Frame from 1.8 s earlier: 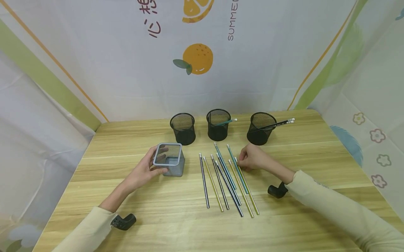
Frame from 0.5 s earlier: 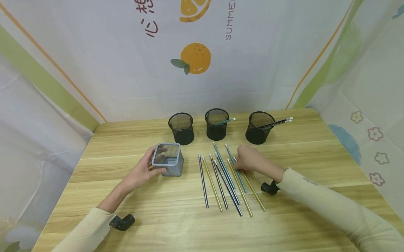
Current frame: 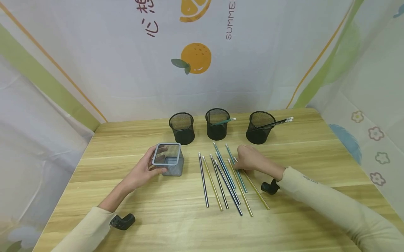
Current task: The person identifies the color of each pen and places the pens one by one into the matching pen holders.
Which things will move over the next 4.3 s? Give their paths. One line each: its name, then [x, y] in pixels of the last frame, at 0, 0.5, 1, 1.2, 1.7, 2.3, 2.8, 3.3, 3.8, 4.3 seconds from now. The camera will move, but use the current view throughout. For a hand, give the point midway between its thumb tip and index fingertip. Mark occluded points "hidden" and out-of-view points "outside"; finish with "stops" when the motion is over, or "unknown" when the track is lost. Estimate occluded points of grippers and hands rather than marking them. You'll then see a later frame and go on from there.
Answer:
yellow pencil: [252, 183] [255, 182] [254, 177] [253, 175] [248, 168] [237, 152] [230, 138] [223, 125] [215, 119] [203, 111]
right hand: [239, 165] [242, 165] [241, 157] [240, 155] [238, 148] [235, 137] [233, 127] [228, 117] [222, 110] [206, 102]

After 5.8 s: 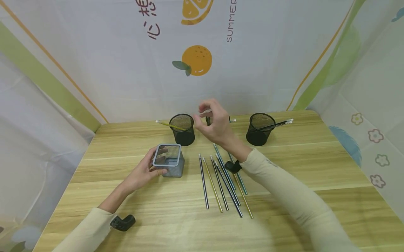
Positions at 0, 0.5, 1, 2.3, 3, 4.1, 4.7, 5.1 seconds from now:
right hand: [194, 113] [201, 119] [211, 130] [234, 149] [232, 153] [230, 157] stops

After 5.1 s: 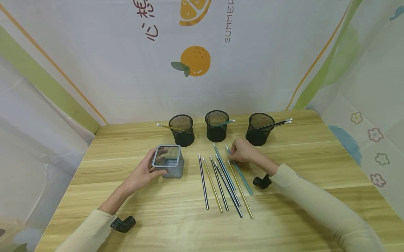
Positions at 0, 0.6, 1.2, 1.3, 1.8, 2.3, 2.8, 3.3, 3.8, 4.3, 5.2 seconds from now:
teal pencil: [240, 170] [244, 171] [242, 166] [242, 165] [241, 159] [241, 152] [243, 141] [245, 128] [251, 114] [256, 103] [247, 103]
right hand: [230, 158] [232, 157] [231, 152] [232, 151] [232, 145] [234, 139] [239, 129] [245, 117] [254, 103] [259, 94] [251, 96]

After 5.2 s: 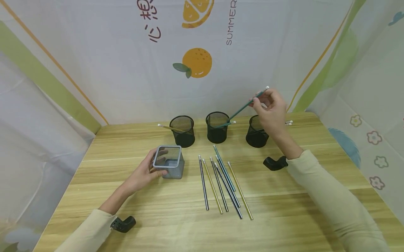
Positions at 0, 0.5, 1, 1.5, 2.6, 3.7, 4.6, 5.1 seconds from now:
teal pencil: [248, 104] [244, 108] [241, 112] [226, 124] stops
right hand: [252, 98] [249, 100] [245, 105] [242, 108] [252, 112] [245, 137] [236, 164] [232, 173]

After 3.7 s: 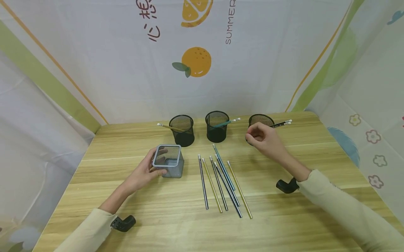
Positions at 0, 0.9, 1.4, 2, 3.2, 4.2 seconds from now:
yellow pencil: [240, 190] [240, 190] [240, 190] [244, 189] [246, 179] [237, 162]
right hand: [244, 136] [235, 163] [232, 172] [234, 174] [236, 164] [231, 148]

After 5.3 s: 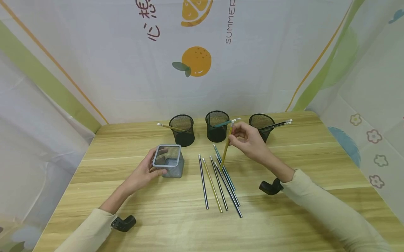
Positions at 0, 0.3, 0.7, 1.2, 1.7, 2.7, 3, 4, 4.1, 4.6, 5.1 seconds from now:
yellow pencil: [227, 144] [224, 143] [221, 142] [218, 138] [213, 135] [206, 125] [205, 120] [195, 115] [193, 116] [188, 128] [188, 128]
right hand: [227, 136] [224, 134] [222, 133] [218, 129] [214, 126] [207, 117] [206, 114] [195, 108] [194, 109] [191, 116] [197, 118]

